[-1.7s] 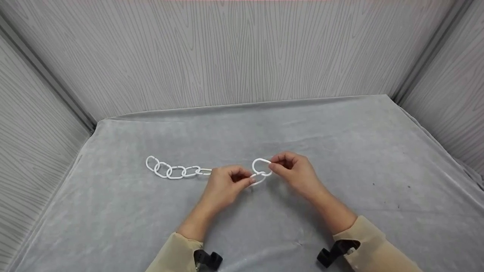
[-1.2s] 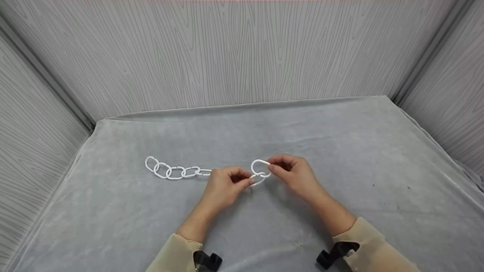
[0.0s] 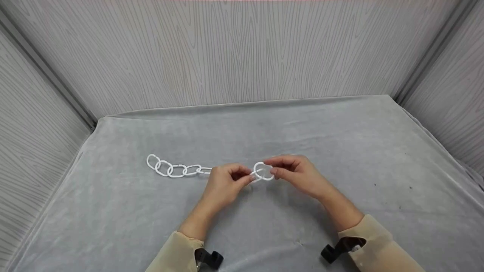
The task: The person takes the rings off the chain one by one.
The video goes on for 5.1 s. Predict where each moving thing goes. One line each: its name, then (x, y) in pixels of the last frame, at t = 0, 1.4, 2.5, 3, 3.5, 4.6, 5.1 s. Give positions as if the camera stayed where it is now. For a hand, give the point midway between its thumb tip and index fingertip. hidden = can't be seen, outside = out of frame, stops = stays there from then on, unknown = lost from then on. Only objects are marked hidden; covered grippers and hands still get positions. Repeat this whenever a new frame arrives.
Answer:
white plastic oval ring: (264, 171) (261, 168) (261, 168) (261, 168) (261, 168) (281, 151) (292, 145)
right hand: (264, 164) (262, 166) (262, 166) (262, 167) (262, 166) (283, 147) (294, 142)

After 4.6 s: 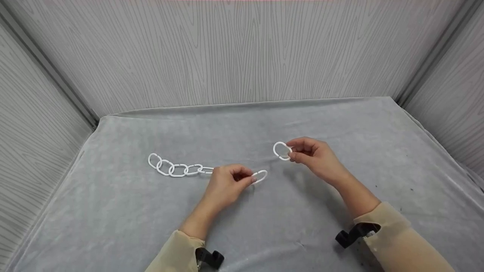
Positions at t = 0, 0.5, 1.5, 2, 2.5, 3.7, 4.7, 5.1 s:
white plastic oval ring: (283, 151) (293, 146) (300, 146) stops
right hand: (285, 148) (295, 142) (302, 141) (304, 142) (304, 143) (303, 139) (276, 153) (269, 162)

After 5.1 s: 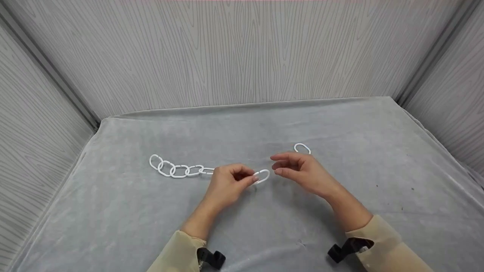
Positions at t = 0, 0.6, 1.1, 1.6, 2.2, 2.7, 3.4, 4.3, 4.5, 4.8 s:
left hand: (254, 174) (253, 174) (254, 174) (254, 174) (254, 174) (254, 174) (254, 175) (242, 171) (241, 172) (241, 176)
right hand: (270, 162) (265, 169) (265, 169) (265, 171) (265, 172) (265, 170) (264, 171) (266, 168) stops

